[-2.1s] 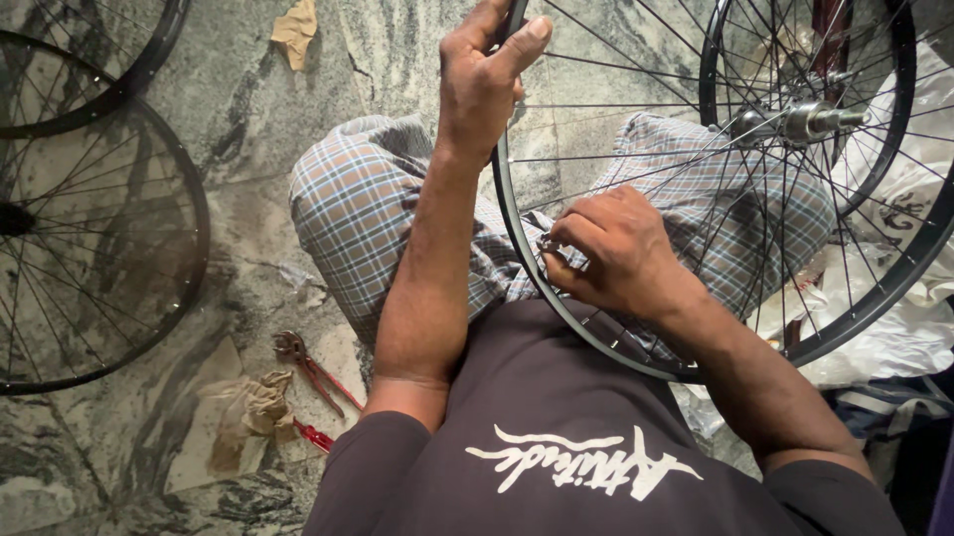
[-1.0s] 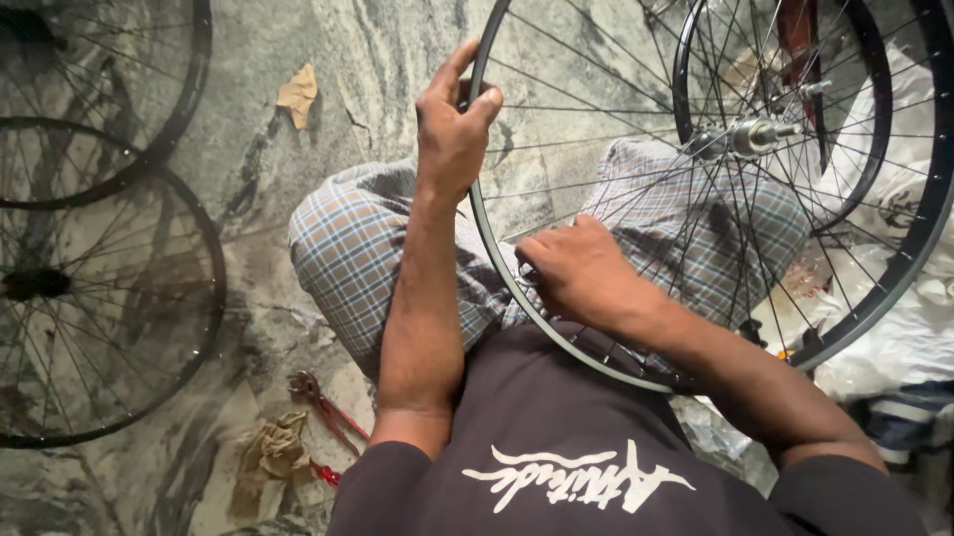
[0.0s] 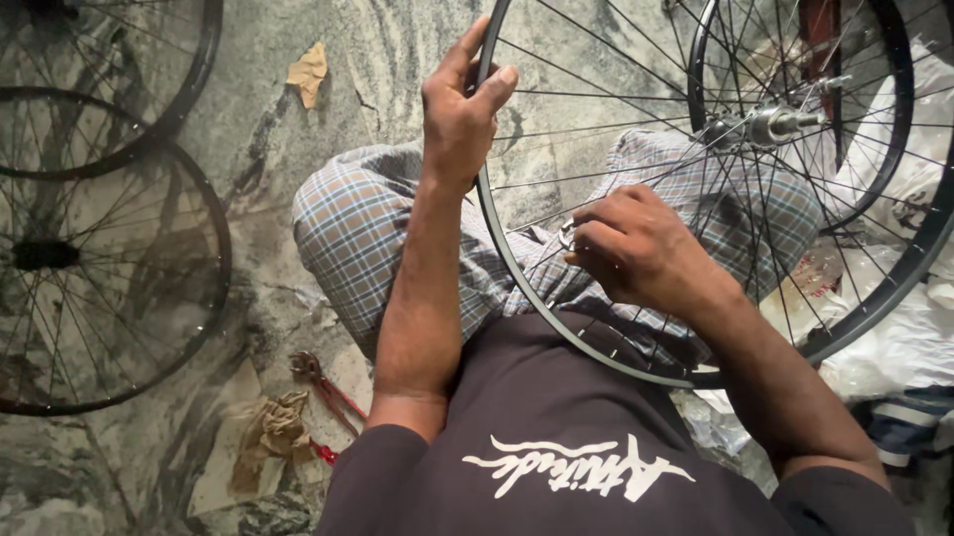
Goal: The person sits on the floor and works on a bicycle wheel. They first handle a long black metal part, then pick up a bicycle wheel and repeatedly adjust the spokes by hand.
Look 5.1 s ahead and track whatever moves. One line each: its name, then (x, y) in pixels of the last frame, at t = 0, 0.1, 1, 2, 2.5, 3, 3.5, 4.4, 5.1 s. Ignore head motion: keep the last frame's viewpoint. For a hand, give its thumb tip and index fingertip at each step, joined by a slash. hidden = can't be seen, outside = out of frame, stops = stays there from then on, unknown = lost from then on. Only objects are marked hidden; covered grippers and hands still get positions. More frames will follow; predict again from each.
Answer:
black-rimmed bicycle wheel with silver hub: (745, 130) (742, 131) (748, 134) (765, 135) (766, 107) (763, 116) (766, 115) (776, 119) (766, 113)
small round metal spoke wrench: (568, 235) (559, 243) (537, 256) (531, 245) (539, 238) (529, 241) (533, 243) (539, 240) (563, 230)
left hand: (509, 76)/(488, 19) (509, 74)/(488, 22) (520, 76)/(492, 22) (509, 107)/(498, 69) (504, 92)/(490, 61) (503, 89)/(491, 53) (511, 89)/(497, 52) (524, 86)/(500, 26) (527, 82)/(501, 23)
right hand: (560, 262)/(577, 247) (556, 267)/(575, 250) (539, 272)/(553, 257) (544, 271)/(534, 257) (554, 264)/(540, 242) (542, 246)/(541, 226) (554, 238)/(549, 224) (540, 278)/(538, 253) (558, 250)/(573, 234)

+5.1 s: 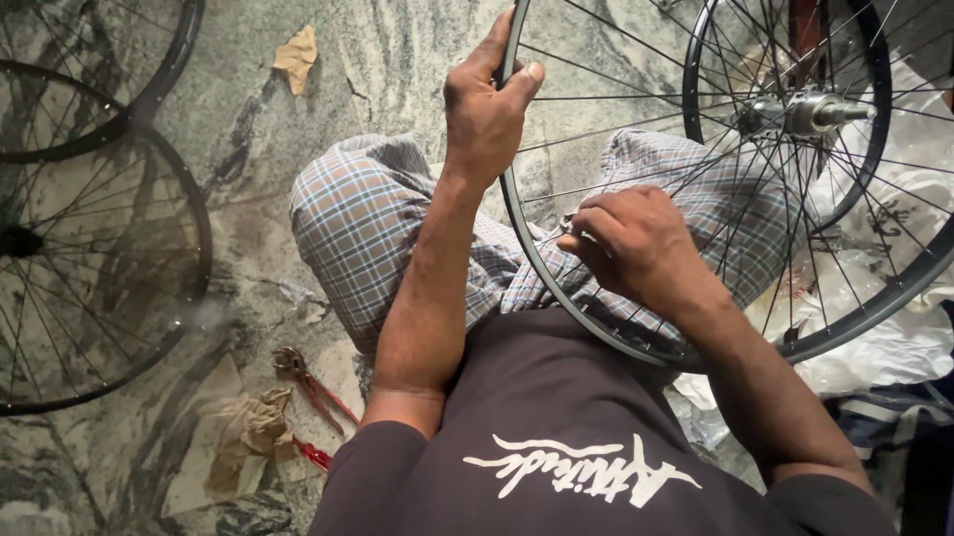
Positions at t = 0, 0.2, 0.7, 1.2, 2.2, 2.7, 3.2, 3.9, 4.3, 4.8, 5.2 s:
small round metal spoke wrench: (568, 225) (561, 228) (547, 231) (541, 235) (541, 234) (560, 234) (532, 235) (531, 232) (526, 232) (554, 242) (545, 251)
right hand: (562, 245)/(578, 229) (556, 242)/(570, 228) (542, 240)/(554, 226) (552, 244)/(543, 225) (551, 268)/(539, 247) (571, 234)/(558, 221) (549, 255)/(536, 238) (559, 281)/(542, 238) (553, 280)/(535, 240) (566, 256)/(548, 219) (568, 240)/(555, 217)

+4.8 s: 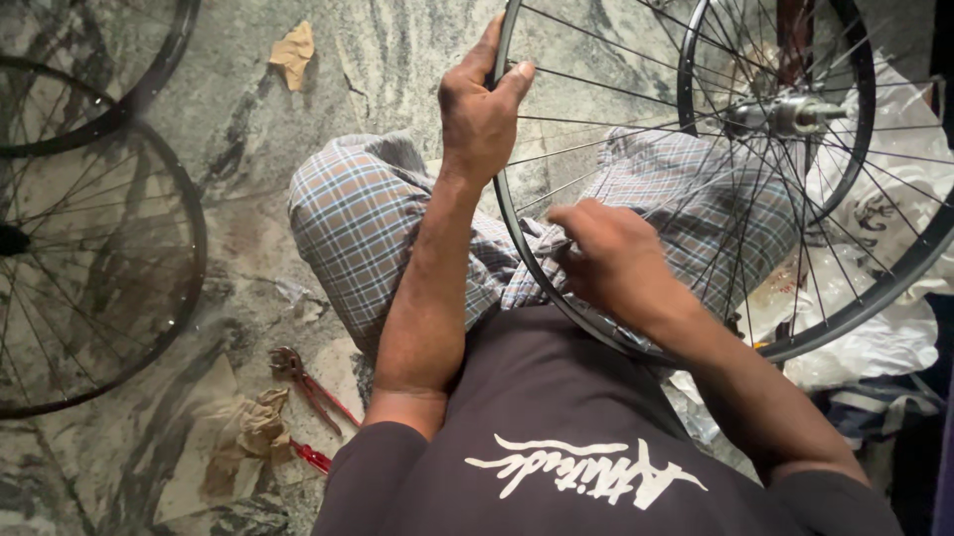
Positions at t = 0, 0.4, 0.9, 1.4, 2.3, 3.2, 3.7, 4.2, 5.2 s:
small round metal spoke wrench: (555, 238) (544, 247) (534, 235) (567, 244) (547, 242) (534, 231) (560, 209) (542, 220) (537, 220)
left hand: (528, 69)/(505, 14) (529, 72)/(508, 17) (524, 70)/(502, 14) (525, 68)/(505, 11) (528, 67)/(504, 4) (534, 67)/(503, 2) (500, 48)/(504, 29) (513, 75)/(495, 39) (515, 71)/(497, 29)
right hand: (567, 252)/(549, 215) (568, 236)/(554, 214) (552, 262)/(534, 230) (562, 253)/(578, 238) (544, 255)/(560, 240) (558, 242)/(550, 225) (570, 228)/(571, 216) (555, 219)/(558, 216) (543, 222)/(539, 202)

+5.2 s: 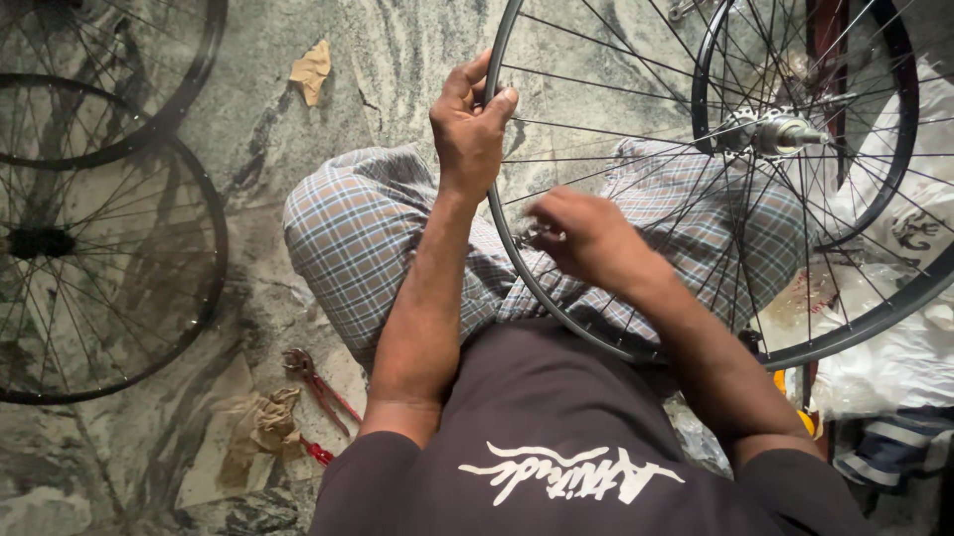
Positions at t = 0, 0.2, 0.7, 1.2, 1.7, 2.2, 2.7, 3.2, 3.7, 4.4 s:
black-rimmed bicycle wheel with silver hub: (757, 136) (759, 134) (758, 130) (741, 120) (739, 122) (737, 125) (745, 123) (754, 123) (752, 124) (757, 135)
left hand: (510, 93)/(493, 54) (512, 90)/(495, 50) (515, 88)/(499, 47) (512, 91)/(497, 59) (507, 90)/(488, 58) (508, 89)/(489, 53) (512, 90)/(495, 52) (515, 84)/(499, 50) (512, 85)/(494, 50) (517, 73)/(504, 65)
right hand: (535, 238)/(531, 218) (544, 234)/(534, 223) (536, 256)/(533, 248) (553, 252)/(552, 240) (528, 242)/(554, 231) (525, 243)/(546, 231) (536, 235)/(528, 226) (533, 256)/(528, 241) (540, 244)/(543, 231) (554, 279)/(536, 248)

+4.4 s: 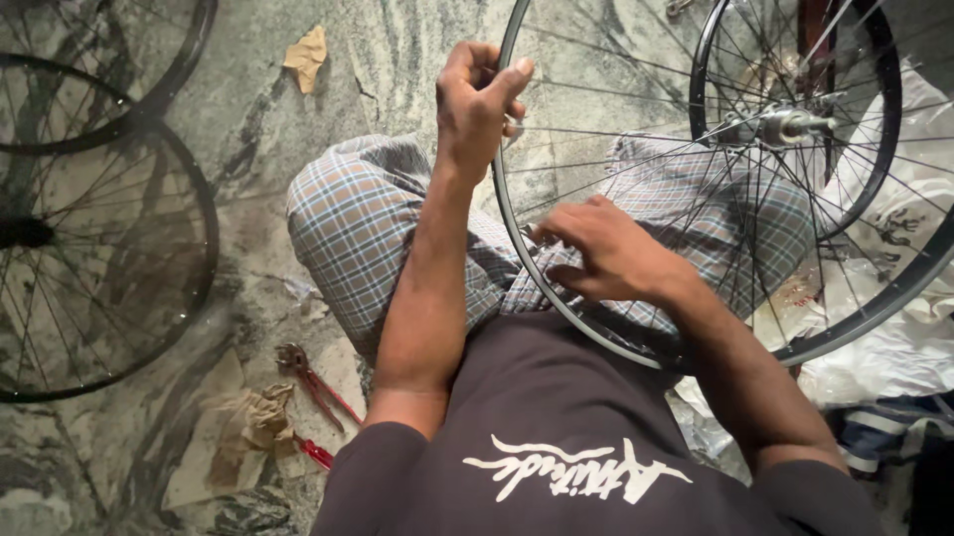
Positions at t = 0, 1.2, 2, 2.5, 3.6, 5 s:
left hand: (519, 67)/(505, 60) (522, 79)/(496, 28) (528, 86)/(509, 34) (527, 86)/(506, 33) (522, 84)/(499, 32) (528, 79)/(499, 24)
right hand: (555, 275)/(538, 244) (534, 219)/(527, 203) (546, 250)/(540, 233) (538, 224)/(540, 216) (547, 257)/(557, 242) (539, 238)/(552, 224)

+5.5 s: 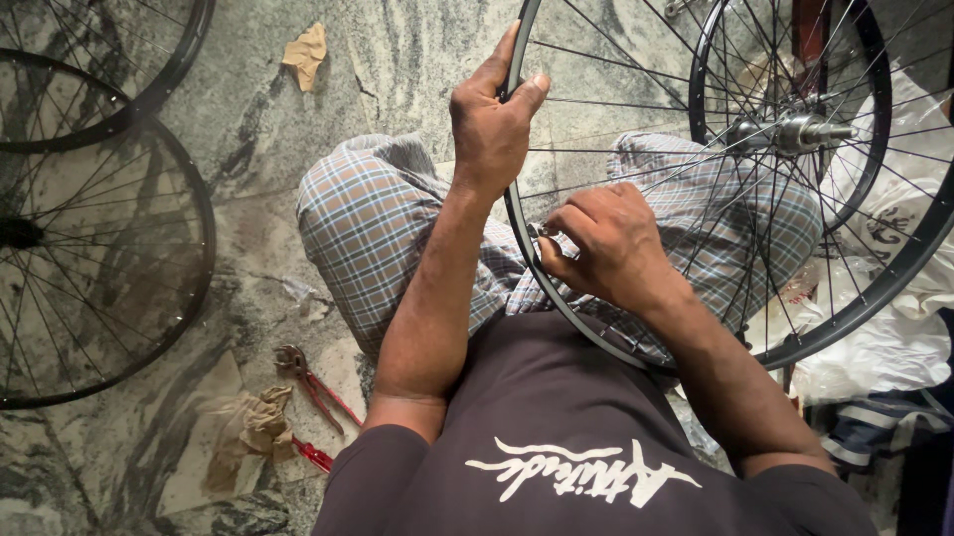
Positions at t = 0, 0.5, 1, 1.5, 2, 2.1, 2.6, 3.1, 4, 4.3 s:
black-rimmed bicycle wheel with silver hub: (766, 136) (771, 138) (773, 136) (769, 140) (765, 142) (759, 140) (767, 141) (757, 146) (734, 136) (733, 136)
small round metal spoke wrench: (541, 234) (554, 232) (545, 235) (538, 235) (547, 234) (542, 234) (538, 234) (534, 248) (549, 243) (537, 254)
left hand: (544, 79)/(514, 21) (546, 81)/(517, 21) (544, 84)/(521, 25) (537, 85)/(522, 27) (536, 86)/(516, 26) (537, 87)/(520, 28) (536, 84)/(515, 20) (519, 98)/(501, 39) (517, 76)/(489, 7) (514, 75)/(488, 5)
right hand: (548, 242)/(557, 227) (567, 239)/(561, 231) (546, 227)/(546, 218) (552, 227)/(550, 222) (550, 263)/(534, 218) (558, 256)/(540, 218) (538, 243)/(530, 218) (530, 258)/(523, 225) (546, 255)/(562, 242) (527, 260)/(546, 249)

